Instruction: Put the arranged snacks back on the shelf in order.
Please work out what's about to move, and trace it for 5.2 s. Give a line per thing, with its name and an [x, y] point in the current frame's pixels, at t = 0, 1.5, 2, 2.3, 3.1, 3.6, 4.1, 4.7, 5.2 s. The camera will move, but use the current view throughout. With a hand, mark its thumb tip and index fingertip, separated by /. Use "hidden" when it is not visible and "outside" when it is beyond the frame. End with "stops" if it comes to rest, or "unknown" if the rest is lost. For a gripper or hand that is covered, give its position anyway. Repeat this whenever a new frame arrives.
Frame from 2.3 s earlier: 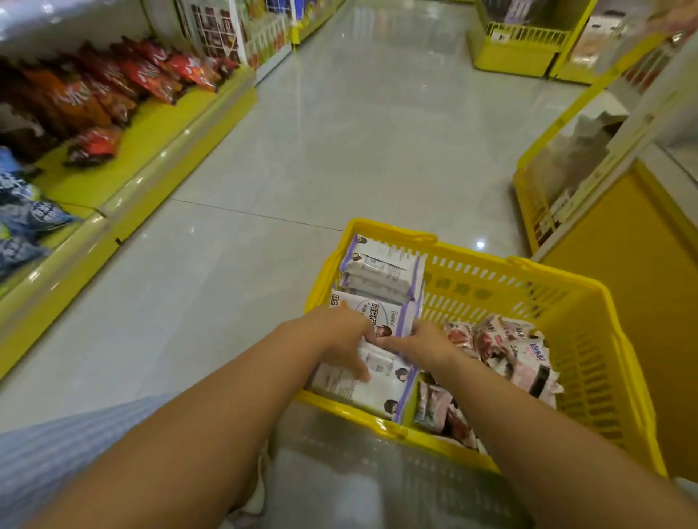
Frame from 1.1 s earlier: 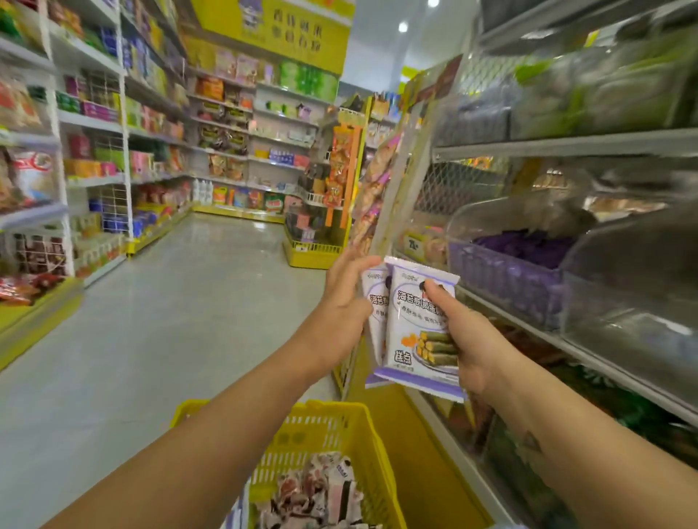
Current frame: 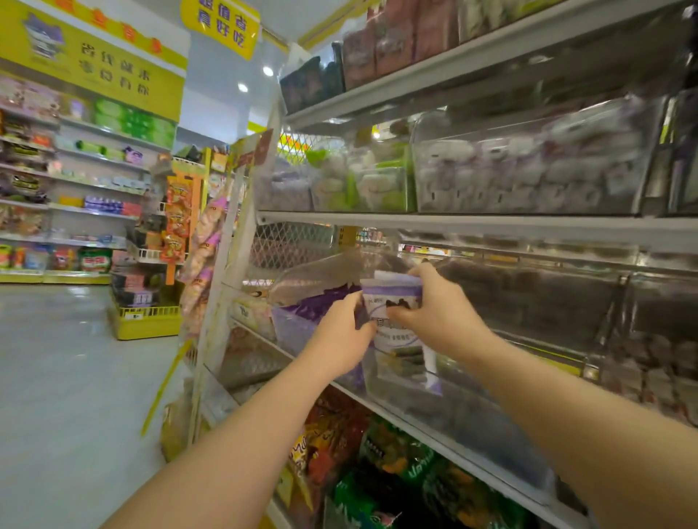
pair of white and purple seaweed roll packets: [398, 333] hidden hidden hidden hidden hidden hidden hidden [398, 370]
white and purple seaweed roll packet: outside outside outside outside outside [19, 513] [34, 512] [58, 472] [201, 410]
white and purple seaweed roll packet: hidden hidden hidden outside outside [93, 489] [82, 500] [107, 487] [220, 406]
left hand: [379, 318]/[368, 291] outside outside outside outside [23, 503]/[28, 487] [53, 489]/[56, 465] [125, 482]/[108, 444] [235, 401]/[251, 352]
right hand: [385, 308]/[399, 283] outside outside outside outside [102, 466]/[109, 472] [102, 504]/[87, 459] [108, 455]/[114, 441] [252, 377]/[240, 352]

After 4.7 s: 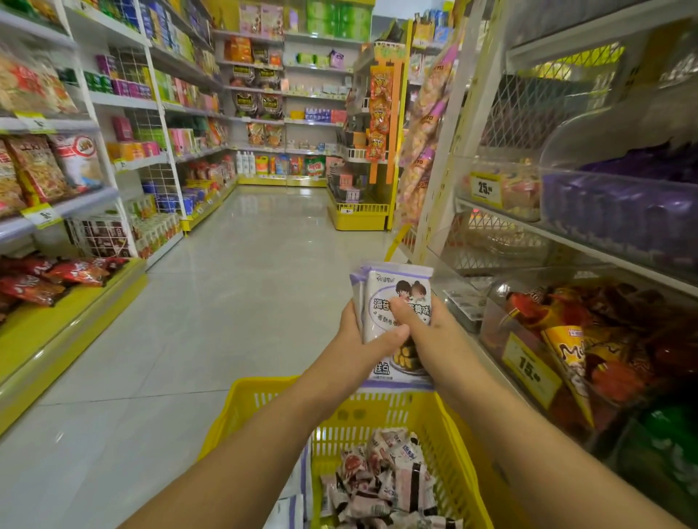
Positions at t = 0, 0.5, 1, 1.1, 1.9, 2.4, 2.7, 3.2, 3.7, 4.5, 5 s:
white and purple seaweed roll packet: [360, 300] [695, 221] hidden hidden outside outside hidden hidden hidden hidden hidden
white and purple seaweed roll packet: [398, 325] outside hidden hidden outside outside hidden hidden hidden hidden hidden
white and purple seaweed roll packet: hidden hidden hidden hidden hidden hidden hidden [264, 493] [257, 458] [203, 424] [204, 407]
white and purple seaweed roll packet: hidden hidden hidden hidden hidden hidden hidden hidden [255, 500] [266, 488] [226, 433]
left hand: [408, 326]/[381, 291] [640, 247]/[626, 185] outside outside outside [446, 293]/[465, 275] [294, 402]/[308, 392] [245, 496]/[257, 479] [264, 473]/[252, 434] [205, 435]/[199, 423] [207, 415]/[214, 411]
right hand: [390, 298]/[389, 289] outside/[639, 170] unknown

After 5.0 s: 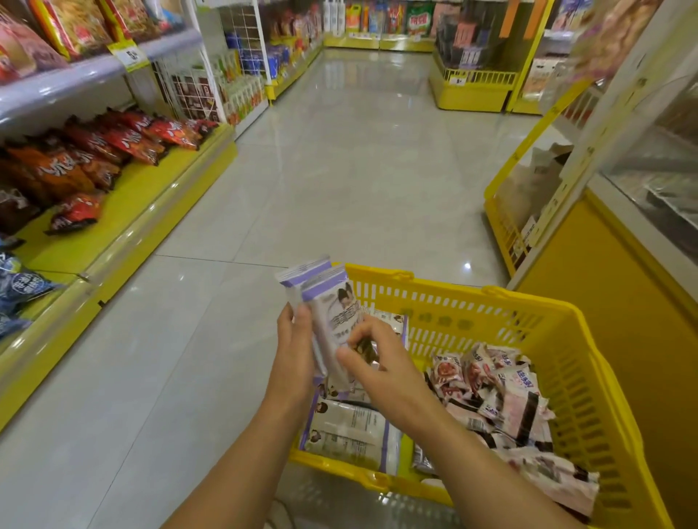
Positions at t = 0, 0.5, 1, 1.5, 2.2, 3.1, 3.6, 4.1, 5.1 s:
white and purple seaweed roll packet: [305, 289] [292, 279] [325, 261] [328, 225] outside hidden hidden hidden hidden
white and purple seaweed roll packet: [336, 327] [316, 323] [344, 303] [352, 280] [504, 149] hidden hidden hidden hidden
white and purple seaweed roll packet: hidden [365, 375] [365, 376] [443, 307] hidden hidden hidden hidden hidden
left hand: [310, 300]/[314, 295] [328, 317]/[310, 295] [357, 301]/[340, 283] [357, 268]/[341, 251] [514, 100]/[459, 46] unknown
right hand: [337, 349]/[346, 347] [388, 365]/[406, 344] [371, 387]/[379, 379] [451, 311]/[456, 311] unknown

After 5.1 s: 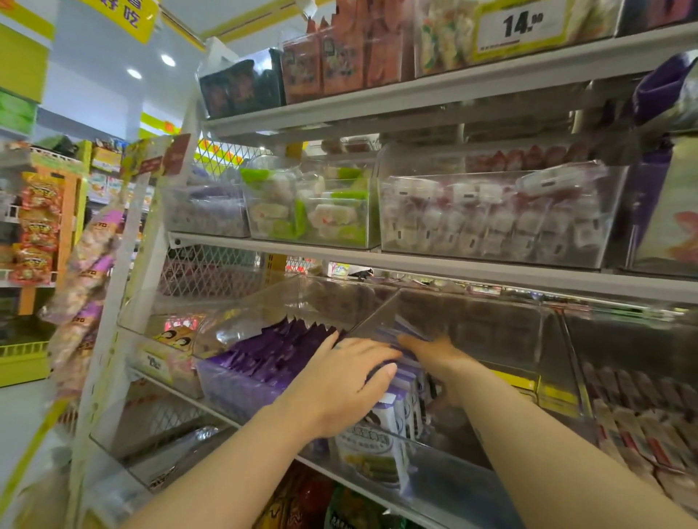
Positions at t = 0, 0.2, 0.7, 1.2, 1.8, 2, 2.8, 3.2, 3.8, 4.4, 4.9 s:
left hand: [389, 359]/[403, 348] [387, 361]/[400, 354] [361, 356]/[372, 343] outside outside outside outside outside outside outside outside
right hand: [395, 335]/[424, 340] [392, 328]/[410, 336] [409, 306]/[407, 301] outside outside outside outside unknown

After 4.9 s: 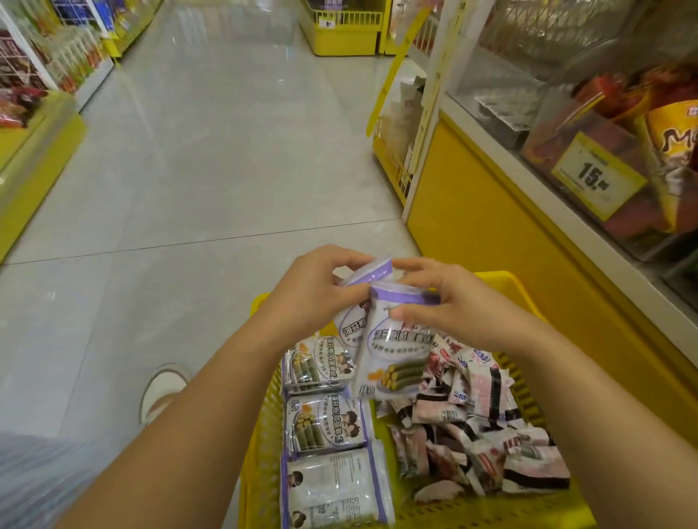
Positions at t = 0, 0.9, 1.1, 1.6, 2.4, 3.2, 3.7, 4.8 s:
white and purple seaweed roll packet: [358, 305] [262, 235] [238, 234] [251, 239] [253, 237] hidden hidden hidden
white and purple seaweed roll packet: [398, 340] [306, 264] [285, 256] [295, 257] [303, 260] hidden hidden hidden
pair of white and purple seaweed roll packets: [322, 362] [322, 362] [322, 362] [329, 402] [314, 396] hidden hidden hidden
left hand: [379, 285]/[383, 262] [309, 261]/[283, 230] [289, 257]/[259, 226] [299, 263]/[269, 231] [308, 261]/[267, 221] unknown
right hand: [386, 310]/[375, 297] [364, 311]/[369, 306] [339, 356]/[365, 341] [343, 395]/[355, 398] [320, 393]/[324, 375] unknown

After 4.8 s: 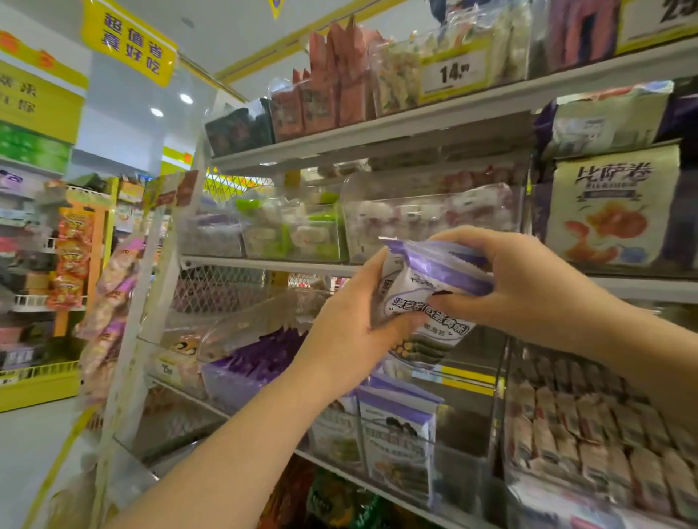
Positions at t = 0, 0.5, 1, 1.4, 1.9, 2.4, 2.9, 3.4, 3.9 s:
white and purple seaweed roll packet: [420, 267] [436, 329] [386, 330] [382, 333] hidden hidden hidden hidden hidden
white and purple seaweed roll packet: [431, 305] [441, 347] [384, 344] [381, 346] hidden hidden hidden hidden hidden
left hand: [428, 312]/[414, 256] [353, 343]/[356, 327] [330, 357]/[343, 352] [327, 361]/[343, 354] [250, 396]/[268, 383] outside outside outside outside
right hand: [429, 300]/[415, 253] [436, 328]/[425, 302] [372, 327]/[378, 331] [373, 344]/[381, 350] [292, 356]/[296, 344] outside outside unknown

